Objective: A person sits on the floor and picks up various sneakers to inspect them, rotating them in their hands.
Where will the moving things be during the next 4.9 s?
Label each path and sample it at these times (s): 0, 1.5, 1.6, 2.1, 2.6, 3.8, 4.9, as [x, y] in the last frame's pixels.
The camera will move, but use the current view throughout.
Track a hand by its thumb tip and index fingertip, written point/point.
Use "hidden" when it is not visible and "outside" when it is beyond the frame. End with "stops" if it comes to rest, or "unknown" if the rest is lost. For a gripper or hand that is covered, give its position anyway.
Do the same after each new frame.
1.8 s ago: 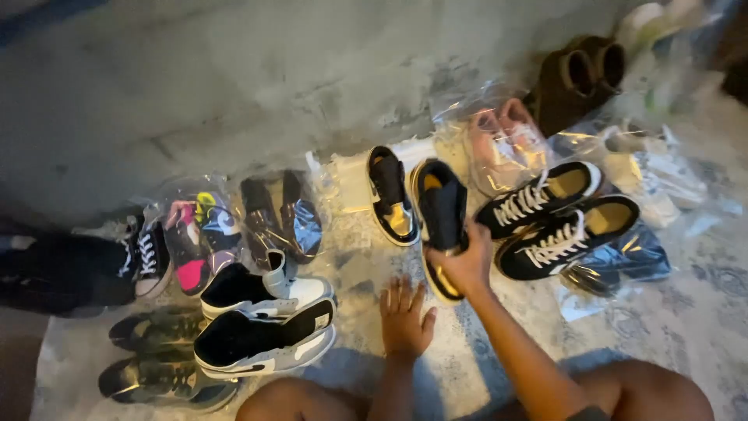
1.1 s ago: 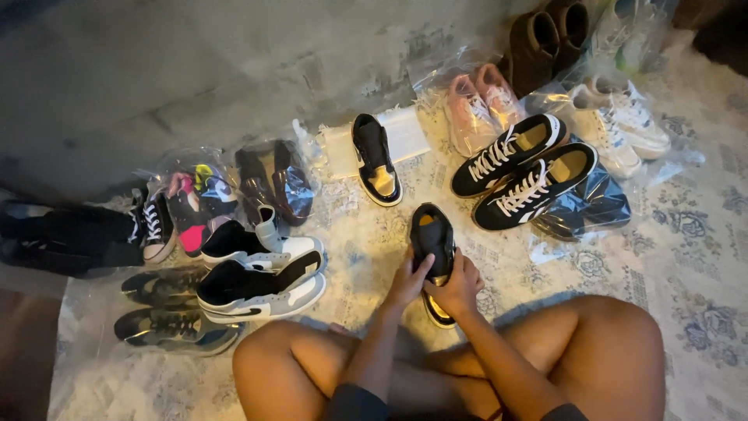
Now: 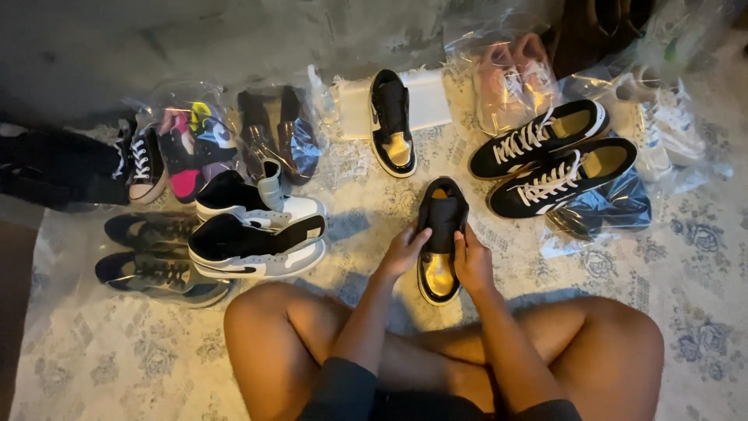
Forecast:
left hand: [438, 227]/[431, 222] [435, 258]/[423, 247] [426, 270]/[427, 257] [420, 228]/[412, 224] [420, 234]/[421, 235] [421, 235]/[419, 219] [452, 272]/[440, 218]
right hand: [460, 233]/[464, 218] [443, 255]/[450, 246] [447, 269]/[453, 263] [461, 229]/[470, 232] [465, 239]/[463, 228] [448, 239]/[463, 216] [445, 227]/[467, 208]

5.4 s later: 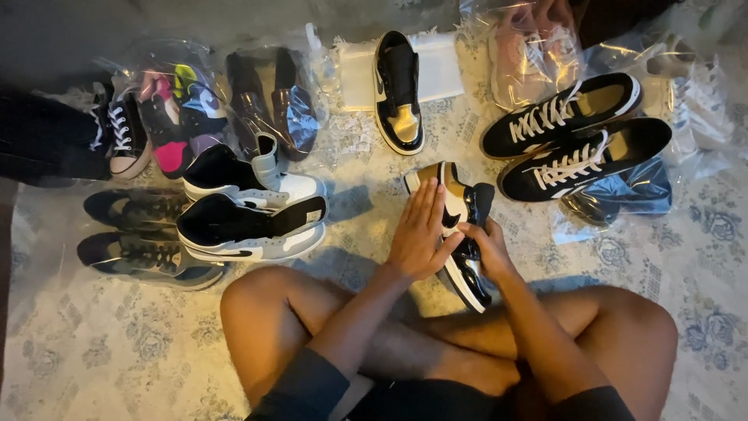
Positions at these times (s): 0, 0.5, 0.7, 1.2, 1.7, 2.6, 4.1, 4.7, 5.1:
black and gold sneaker: [460, 232] [437, 243] [441, 231] [446, 220] [439, 218] [439, 238] [446, 234] stops
left hand: [464, 233]/[445, 186] [397, 187]/[417, 186] [407, 177]/[419, 172] [416, 201]/[396, 172] [390, 186]/[391, 192] [412, 248]/[434, 220] [445, 185]/[432, 208] [439, 181]/[435, 200] [445, 200]/[438, 207]
right hand: [454, 221]/[459, 221] [432, 264]/[450, 205] [432, 259]/[445, 211] [429, 251]/[424, 206] [451, 259]/[467, 204] [417, 263]/[441, 232] [473, 198]/[472, 194] [455, 208]/[465, 203] [458, 200]/[464, 204]

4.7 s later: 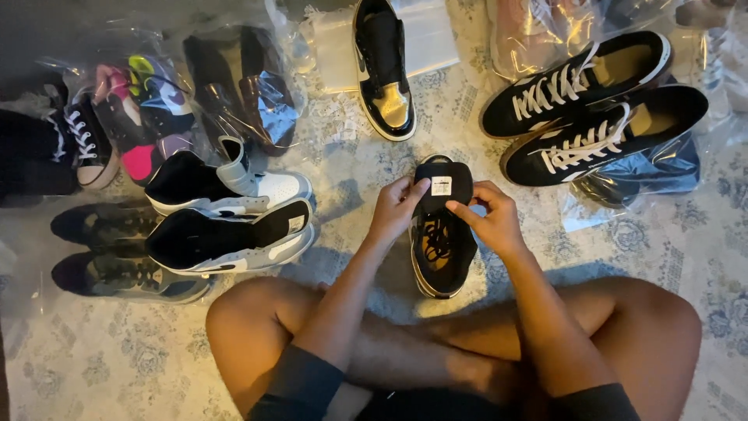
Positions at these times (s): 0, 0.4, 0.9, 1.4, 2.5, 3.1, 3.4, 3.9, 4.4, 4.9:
left hand: [428, 179]/[426, 200] [436, 201]/[429, 208] [427, 187]/[421, 210] [432, 186]/[434, 207] [431, 176]/[438, 174] [433, 175]/[441, 183] [426, 178]/[430, 179] [434, 196]/[430, 196] [437, 196]/[432, 195] [434, 189]/[439, 192]
right hand: [450, 205]/[461, 198] [453, 194]/[460, 198] [445, 202]/[454, 187] [460, 192]/[461, 189] [461, 183]/[456, 188] [455, 183]/[451, 193] [451, 193]/[454, 191] [457, 184]/[455, 191] [450, 190]/[448, 195] [449, 190]/[445, 202]

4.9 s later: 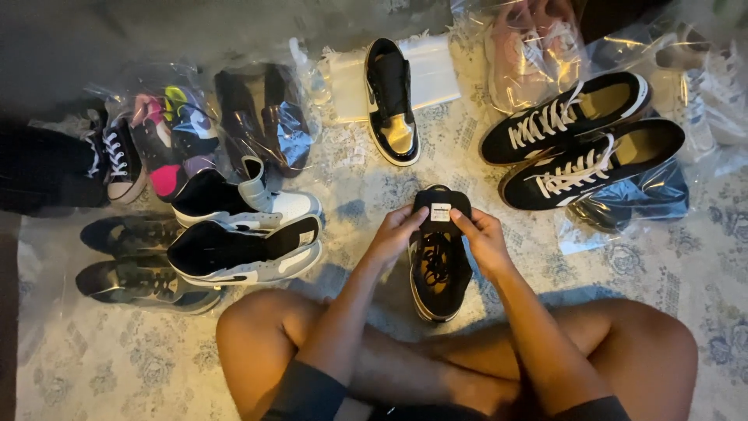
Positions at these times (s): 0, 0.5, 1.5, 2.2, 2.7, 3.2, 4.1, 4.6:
left hand: [432, 208]/[437, 211] [444, 226]/[434, 217] [440, 209]/[436, 229] [434, 208]/[437, 216] [433, 212]/[434, 220] [430, 206]/[434, 224] [422, 207]/[431, 235] [416, 265]/[432, 226]
right hand: [446, 209]/[443, 220] [438, 222]/[445, 225] [450, 207]/[438, 219] [448, 211]/[442, 221] [452, 215]/[451, 214] [455, 207]/[448, 230] [462, 230]/[454, 244] [462, 262]/[449, 241]

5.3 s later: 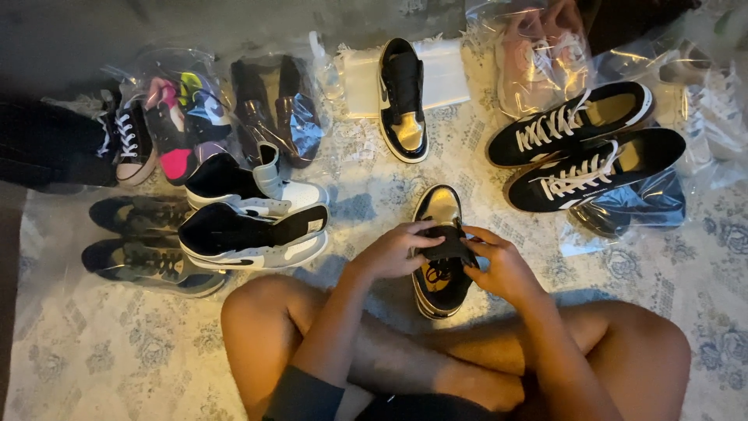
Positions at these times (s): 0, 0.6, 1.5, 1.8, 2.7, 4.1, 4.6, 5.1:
black shoelace: [437, 274] [436, 284] [458, 263] [547, 211] [496, 239] stops
left hand: [426, 258]/[444, 240] [442, 223]/[441, 213] [439, 212]/[437, 201] [440, 217]/[440, 213] [435, 272]/[449, 232] [440, 266]/[451, 241] [450, 272]/[452, 245] [454, 269]/[454, 257]
right hand: [467, 265]/[461, 245] [434, 280]/[433, 270] [481, 265]/[470, 257] [581, 216]/[578, 188] [458, 262]/[459, 235] [455, 279]/[479, 232] [449, 277]/[465, 242] [461, 272]/[464, 272]

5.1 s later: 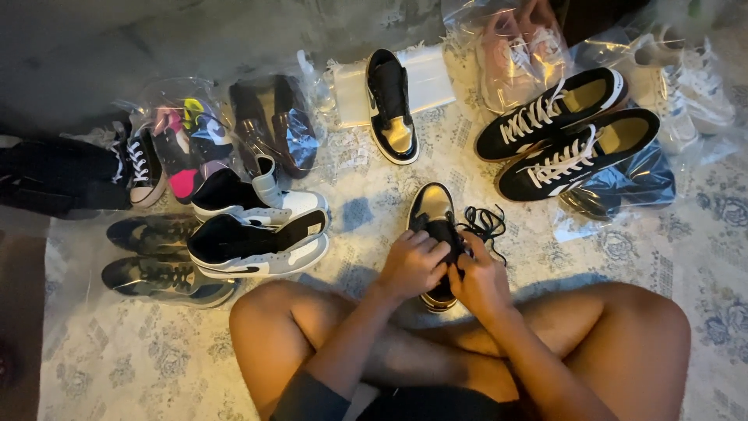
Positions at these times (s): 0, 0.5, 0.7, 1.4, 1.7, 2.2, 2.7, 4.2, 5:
black and gold sneaker: [436, 246] [435, 247] [436, 247] [434, 235] [442, 226] [460, 239] [457, 205] [459, 207] [431, 217]
left hand: [448, 261]/[446, 250] [435, 223]/[427, 203] [431, 226]/[427, 202] [404, 197]/[376, 180] [386, 209]/[375, 182] [437, 255]/[429, 238] [448, 235]/[435, 214] [458, 226]/[439, 203] [445, 228]/[424, 215]
right hand: [455, 264]/[459, 263] [440, 252]/[443, 232] [435, 261]/[454, 226] [446, 292]/[482, 214] [492, 256]/[512, 205] [508, 218]/[527, 188] [428, 242]/[482, 196] [458, 235]/[488, 205] [445, 244]/[463, 211]

